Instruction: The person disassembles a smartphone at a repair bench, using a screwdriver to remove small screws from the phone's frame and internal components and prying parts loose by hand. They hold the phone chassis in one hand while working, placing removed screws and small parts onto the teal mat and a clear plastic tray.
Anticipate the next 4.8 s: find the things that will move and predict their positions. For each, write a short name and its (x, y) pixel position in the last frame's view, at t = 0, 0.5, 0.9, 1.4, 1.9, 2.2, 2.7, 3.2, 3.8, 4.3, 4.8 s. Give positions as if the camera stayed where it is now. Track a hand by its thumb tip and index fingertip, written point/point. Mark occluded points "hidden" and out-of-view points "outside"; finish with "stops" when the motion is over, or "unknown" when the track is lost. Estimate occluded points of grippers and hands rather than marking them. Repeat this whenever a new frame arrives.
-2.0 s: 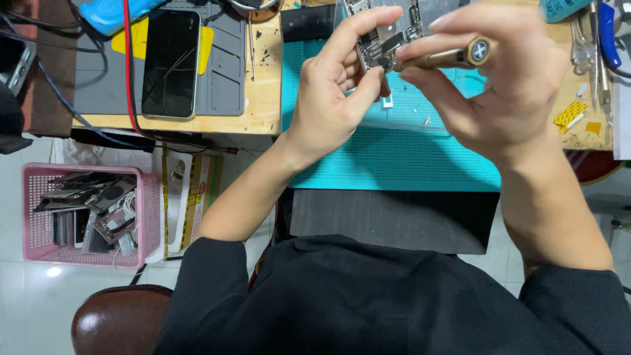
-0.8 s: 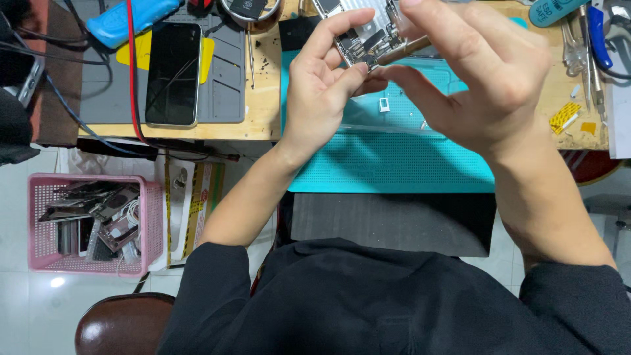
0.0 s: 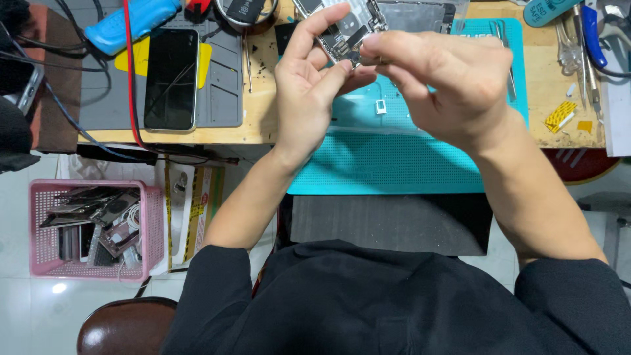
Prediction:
opened smartphone chassis: (340, 18) (350, 23) (399, 38) (404, 47) (401, 44) (402, 33) (401, 31) (389, 33) (388, 64) (362, 43) (313, 53)
brass precision screwdriver: (380, 60) (450, 13) (508, 15) (510, 31) (494, 34) (482, 31) (476, 37) (454, 55) (483, 13) (431, 37) (487, 42)
left hand: (347, 63)/(340, 8) (338, 60)/outside (370, 95)/(389, 20) (370, 104)/(396, 28) (370, 105)/(393, 33) (370, 97)/outside (367, 81)/outside (364, 64)/(367, 42) (360, 75)/(373, 45) (332, 41)/outside (330, 46)/outside
right hand: (395, 56)/(381, 43) (500, 20)/outside (470, 32)/(470, 20) (457, 51)/(462, 55) (450, 51)/(453, 50) (443, 40)/(442, 37) (440, 50)/(440, 45) (423, 65)/(425, 68) (432, 43)/outside (393, 46)/(422, 66) (517, 3)/(486, 26)

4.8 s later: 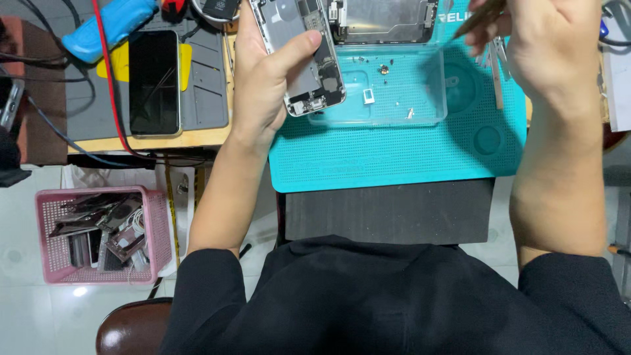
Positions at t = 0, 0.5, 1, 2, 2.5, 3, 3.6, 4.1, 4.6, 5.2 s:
opened smartphone chassis: (299, 44) (308, 47) (338, 51) (347, 60) (344, 60) (344, 60) (344, 60) (345, 59) (338, 60) (334, 60)
brass precision screwdriver: (480, 20) (457, 40) (470, 32) (472, 41) (465, 49) (468, 47) (468, 47) (468, 45) (460, 43) (419, 60)
left hand: (316, 36)/outside (321, 49)/outside (364, 80)/(364, 62) (377, 90)/(377, 75) (373, 89)/(374, 74) (375, 91)/(370, 71) (375, 86)/(371, 73) (375, 84)/(371, 73) (360, 74)/(358, 39) (354, 72)/(350, 28)
right hand: outside/(478, 3) (441, 64)/(454, 41) (447, 48)/(471, 24) (443, 51)/(475, 21) (430, 58)/(460, 40) (432, 55)/(467, 33) (433, 54)/(469, 32) (431, 54)/(467, 31) (428, 60)/outside (389, 58)/(434, 24)

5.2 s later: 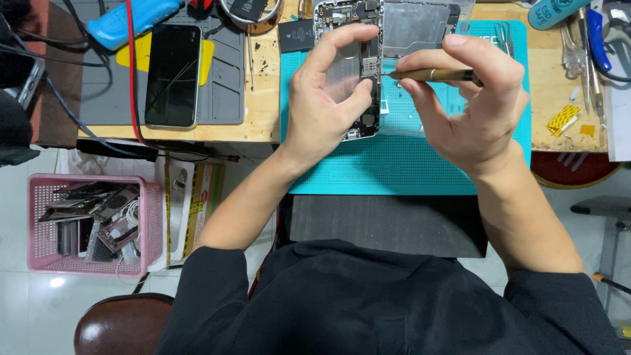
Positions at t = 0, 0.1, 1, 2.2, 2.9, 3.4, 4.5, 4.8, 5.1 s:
opened smartphone chassis: (350, 69) (350, 69) (346, 65) (371, 42) (374, 39) (387, 51) (365, 56) (312, 57) (289, 66)
brass precision screwdriver: (436, 75) (436, 76) (406, 61) (444, 20) (519, 24) (466, 43) (485, 19) (466, 59) (396, 97)
left hand: (367, 82)/(369, 41) (368, 82)/(370, 40) (364, 79)/(361, 28) (381, 41)/outside (371, 37)/outside (388, 51)/outside (372, 54)/outside (319, 37)/outside (293, 42)/(285, 4)
right hand: (405, 71)/(455, 41) (406, 74)/(453, 48) (395, 67)/(411, 18) (430, 34)/outside (476, 35)/outside (422, 56)/(428, 52) (459, 31)/(443, 35) (432, 56)/(437, 65) (382, 119)/(393, 95)

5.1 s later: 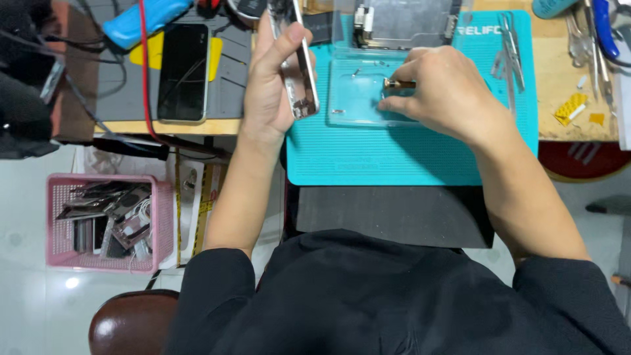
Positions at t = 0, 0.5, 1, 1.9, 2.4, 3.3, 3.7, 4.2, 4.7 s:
opened smartphone chassis: (294, 54) (317, 48) (355, 36) (376, 32) (375, 38) (368, 27) (373, 28) (382, 27) (389, 35)
brass precision screwdriver: (399, 85) (398, 86) (450, 18) (458, 22) (455, 28) (428, 51) (435, 43) (446, 46) (452, 62)
left hand: (297, 29)/outside (315, 30)/outside (373, 34)/outside (398, 35)/outside (390, 32)/outside (385, 18)/outside (389, 15)/outside (390, 16)/outside (395, 56)/outside
right hand: (385, 107)/(396, 83) (398, 95)/(394, 80) (433, 25)/(438, 21) (435, 28)/(442, 24) (428, 32)/(431, 24) (414, 43)/(411, 29) (424, 39)/(422, 14) (409, 48)/(415, 24) (410, 63)/(422, 46)

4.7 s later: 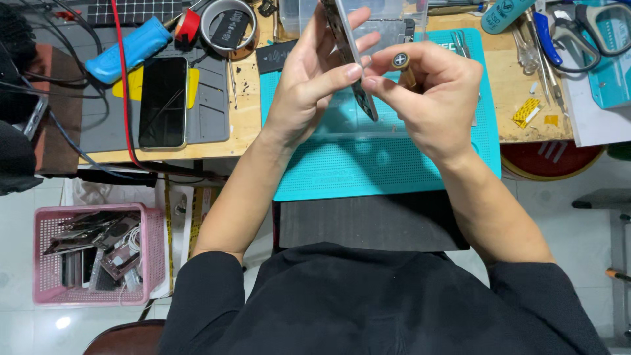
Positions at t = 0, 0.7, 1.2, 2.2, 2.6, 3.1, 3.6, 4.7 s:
opened smartphone chassis: (347, 54) (353, 57) (366, 77) (377, 95) (376, 91) (370, 77) (353, 47) (347, 50)
brass precision screwdriver: (406, 74) (408, 77) (415, 54) (418, 48) (417, 49) (423, 43) (414, 57) (416, 54)
left hand: (354, 72)/outside (353, 76)/(350, 4) (373, 114)/(358, 11) (382, 120)/(379, 27) (385, 121)/(368, 19) (386, 110)/(349, 13) (376, 69)/outside (346, 49)/outside
right hand: (369, 78)/(377, 62) (369, 80)/(376, 60) (378, 72)/(388, 21) (393, 63)/(384, 26) (396, 67)/(387, 37) (394, 59)/(390, 14) (391, 61)/(384, 56) (386, 66)/(383, 51)

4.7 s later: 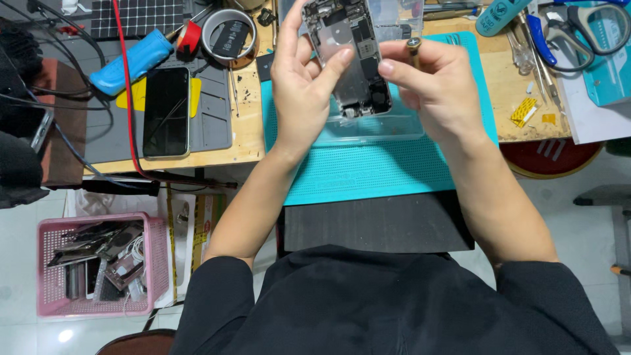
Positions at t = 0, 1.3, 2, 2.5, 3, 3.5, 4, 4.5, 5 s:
opened smartphone chassis: (348, 55) (329, 65) (332, 67) (329, 65) (311, 57) (295, 64) (311, 65) stops
brass precision screwdriver: (415, 57) (430, 47) (412, 62) (407, 57) (458, 59) (419, 68) (429, 64) (424, 54) (403, 58)
left hand: (347, 55)/outside (348, 66)/(333, 45) (350, 68)/(333, 44) (344, 66)/(327, 39) (291, 48)/(300, 32) (266, 48)/(280, 27) (293, 56)/(285, 23) (300, 55)/(279, 17) (300, 56)/(279, 20)
right hand: (386, 69)/(382, 55) (438, 45)/(450, 30) (407, 57)/(430, 35) (403, 50)/(419, 34) (475, 29)/(484, 0) (432, 30)/(412, 59) (412, 86)/(422, 46) (433, 53)/(425, 44) (401, 65)/(399, 55)

